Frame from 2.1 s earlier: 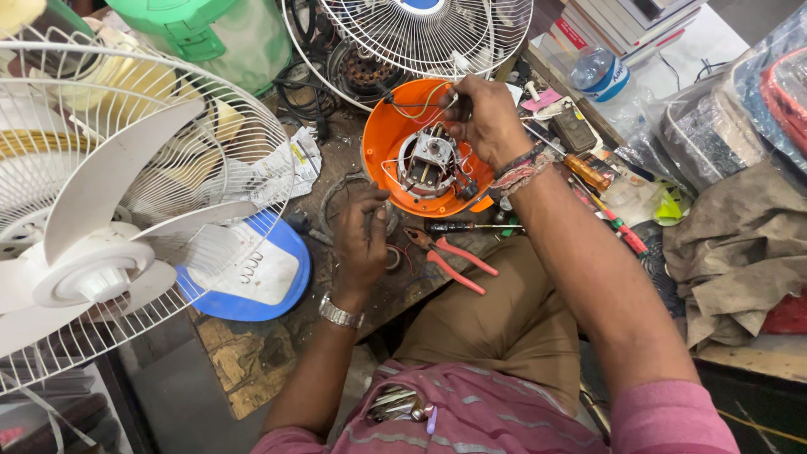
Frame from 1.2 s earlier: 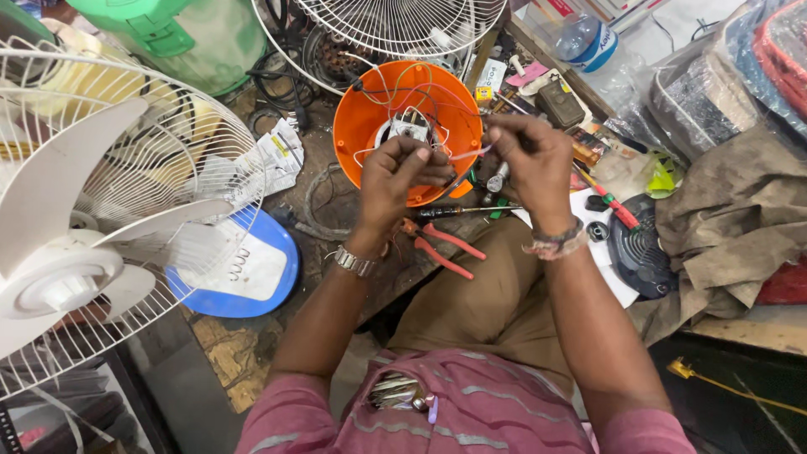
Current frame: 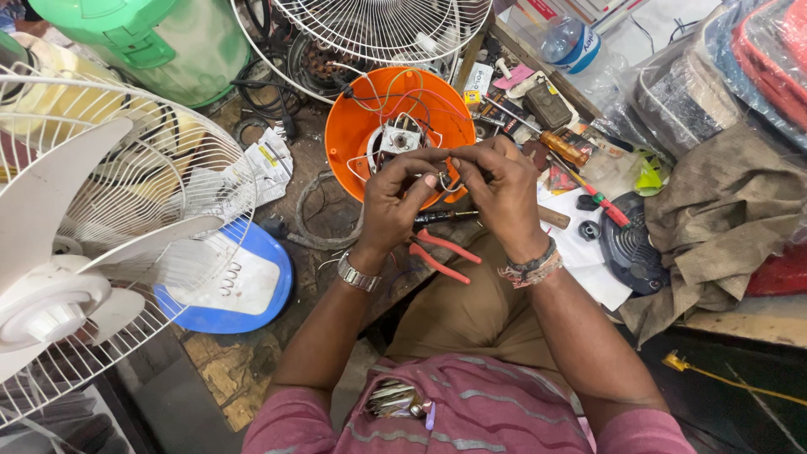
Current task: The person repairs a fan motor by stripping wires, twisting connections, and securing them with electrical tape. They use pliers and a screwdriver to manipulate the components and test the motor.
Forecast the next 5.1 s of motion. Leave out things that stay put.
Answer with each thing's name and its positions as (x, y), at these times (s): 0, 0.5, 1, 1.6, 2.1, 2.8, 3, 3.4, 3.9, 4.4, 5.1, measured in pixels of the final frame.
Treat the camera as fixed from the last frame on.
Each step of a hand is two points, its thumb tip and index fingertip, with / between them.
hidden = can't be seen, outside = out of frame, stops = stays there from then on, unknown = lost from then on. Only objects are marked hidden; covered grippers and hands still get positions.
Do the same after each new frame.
left hand: (430, 179)/(436, 174) (434, 179)/(439, 174) (432, 178)/(437, 173) (446, 190)/(446, 184) (413, 170)/(420, 166) (424, 180)/(430, 174) (423, 177)/(428, 174) (420, 171)/(428, 165) (422, 165)/(429, 163) stops
right hand: (458, 162)/(457, 149) (462, 160)/(462, 149) (462, 163)/(464, 146) (466, 154)/(469, 149) (457, 163)/(457, 152) (447, 164)/(454, 153) (455, 162)/(455, 150) (472, 155)/(464, 148) (464, 168)/(463, 143) (459, 173)/(462, 166) (458, 169)/(454, 157)

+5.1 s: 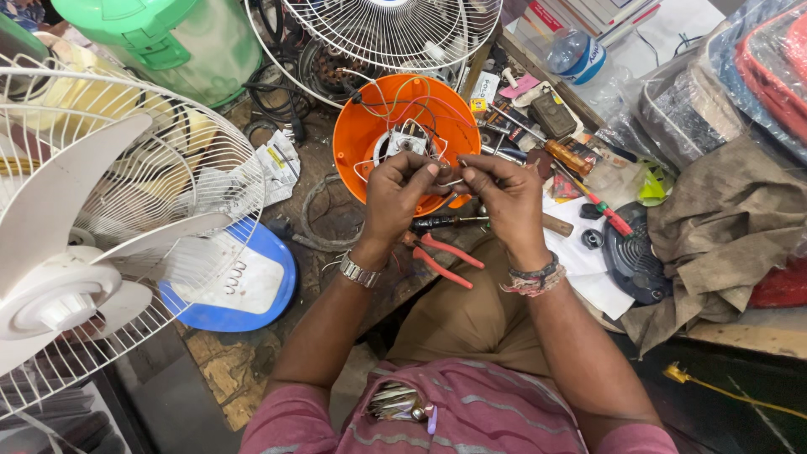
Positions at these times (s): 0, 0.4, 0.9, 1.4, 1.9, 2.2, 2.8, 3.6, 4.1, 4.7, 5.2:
small green-handled screwdriver: hidden hidden hidden hidden hidden hidden hidden hidden (470, 174) (528, 196) (468, 193)
left hand: (431, 166)/(437, 167) (433, 169)/(440, 171) (432, 167)/(439, 172) (432, 167)/(436, 172) (432, 169)/(441, 170) (434, 169)/(441, 170) (427, 161)/(432, 163) (411, 153)/(412, 153) (423, 151)/(419, 149) (425, 155)/(425, 146) (418, 157)/(414, 147)
right hand: (465, 171)/(461, 159) (461, 175)/(464, 168) (459, 177)/(463, 169) (456, 181)/(455, 170) (458, 174)/(459, 166) (458, 173)/(460, 165) (485, 180)/(489, 167) (474, 186)/(468, 178) (466, 191)/(464, 182) (515, 200)/(525, 179) (456, 194)/(461, 175)

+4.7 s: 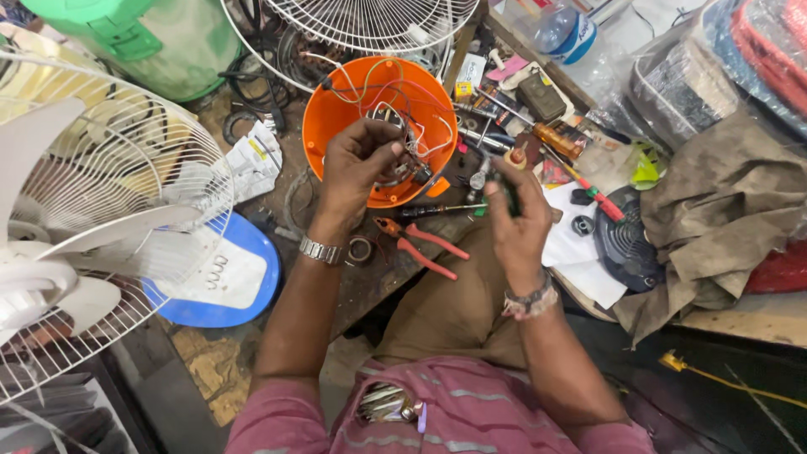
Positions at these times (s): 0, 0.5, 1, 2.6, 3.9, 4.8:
orange motor housing with motor and wires: (380, 131) (378, 135) (377, 132) (390, 93) (390, 93) (370, 137)
small green-handled screwdriver: (503, 187) (436, 184) (478, 216) (466, 172) hidden hidden
left hand: (396, 145)/(395, 136) (388, 148)/(384, 137) (400, 152)/(391, 144) (445, 254)/(445, 231) (449, 275)/(457, 261) (370, 156)/(377, 155)
right hand: (490, 191)/(500, 168) (424, 185)/(428, 166) (471, 219)/(479, 204) outside outside (435, 156)/(447, 129)

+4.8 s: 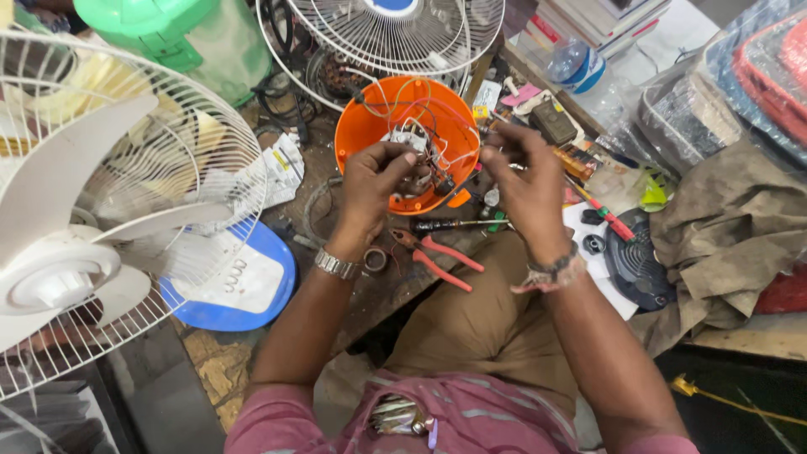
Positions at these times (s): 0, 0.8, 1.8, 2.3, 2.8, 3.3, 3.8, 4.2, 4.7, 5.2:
orange motor housing with motor and wires: (407, 144) (411, 140) (410, 137) (414, 139) (418, 130) stops
red-handled pliers: (431, 253) (431, 253) (431, 253) (437, 244) (483, 266) (451, 236) (453, 227) (462, 268) (440, 253) (448, 252)
left hand: (414, 158)/(420, 158) (413, 148)/(421, 147) (427, 153)/(431, 152) (431, 156)/(434, 160) (434, 163)/(438, 167) (430, 173)/(433, 175) (432, 171)/(434, 173) (412, 156)/(418, 155) (420, 139)/(423, 129) (444, 136)/(449, 131)
right hand: (478, 158)/(490, 134) (441, 152)/(439, 141) (440, 160)/(433, 146) (445, 266)/(449, 250) (472, 307)/(473, 301) (443, 271)/(439, 249) (444, 255)/(450, 252) (464, 297)/(463, 265) (444, 286)/(447, 256) (466, 263)/(473, 237)

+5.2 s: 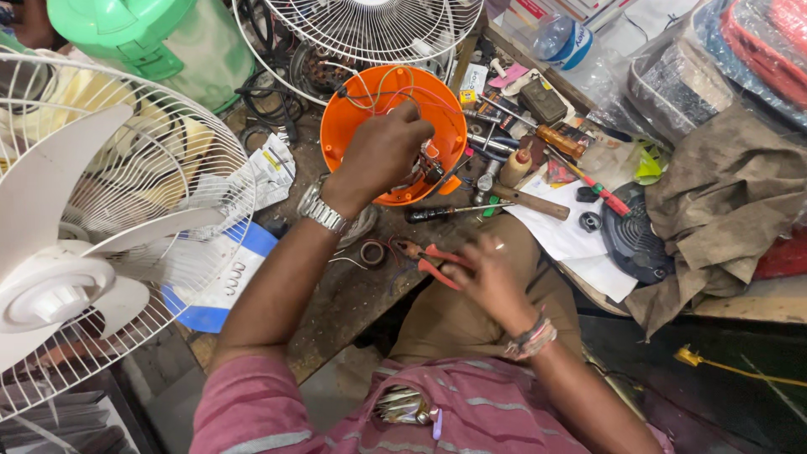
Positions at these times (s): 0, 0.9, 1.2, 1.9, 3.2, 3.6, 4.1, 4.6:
orange motor housing with motor and wires: (393, 135) (391, 162) (394, 172) (391, 173) (384, 168) (390, 161) (404, 160) (402, 162)
left hand: (416, 142)/(421, 136) (418, 181)/(416, 179) (430, 195)/(420, 194) (430, 193)/(424, 189) (358, 188)/(341, 172) (332, 164)/(329, 150) (349, 133)/(350, 113) (345, 126)/(352, 117)
right hand: (448, 269)/(454, 242) (443, 204)/(454, 166) (446, 218)/(455, 181) (446, 217)/(453, 180) (436, 205)/(438, 174) (453, 191)/(454, 172) (427, 201)/(417, 197) (420, 211)/(407, 204)

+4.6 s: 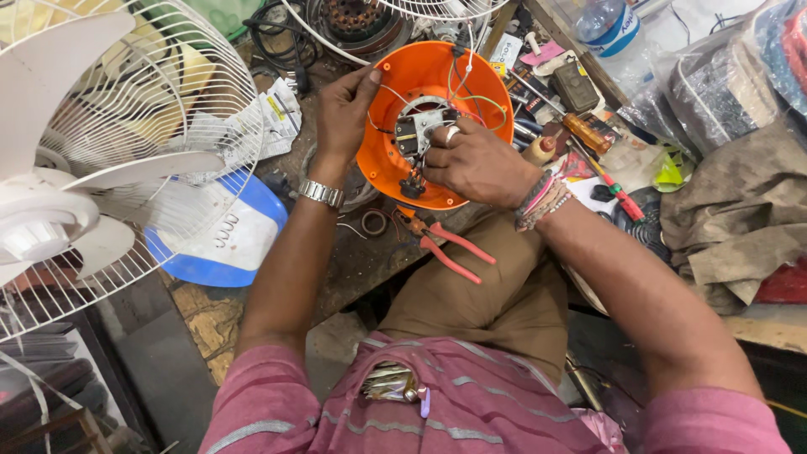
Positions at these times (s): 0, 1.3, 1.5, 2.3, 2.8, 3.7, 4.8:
orange motor housing with motor and wires: (431, 125) (428, 109) (429, 109) (427, 110) (429, 110) (433, 114) (449, 119)
left hand: (375, 74)/(382, 66) (364, 135)/(346, 109) (363, 137)/(347, 109) (365, 129)/(347, 100) (366, 127)/(349, 98) (368, 134)/(353, 102) (384, 148)/(373, 125)
right hand: (444, 181)/(430, 171) (426, 170)/(424, 161) (427, 174)/(427, 166) (436, 170)/(431, 160) (426, 167)/(416, 157) (431, 167)/(423, 162) (441, 171)/(444, 170)

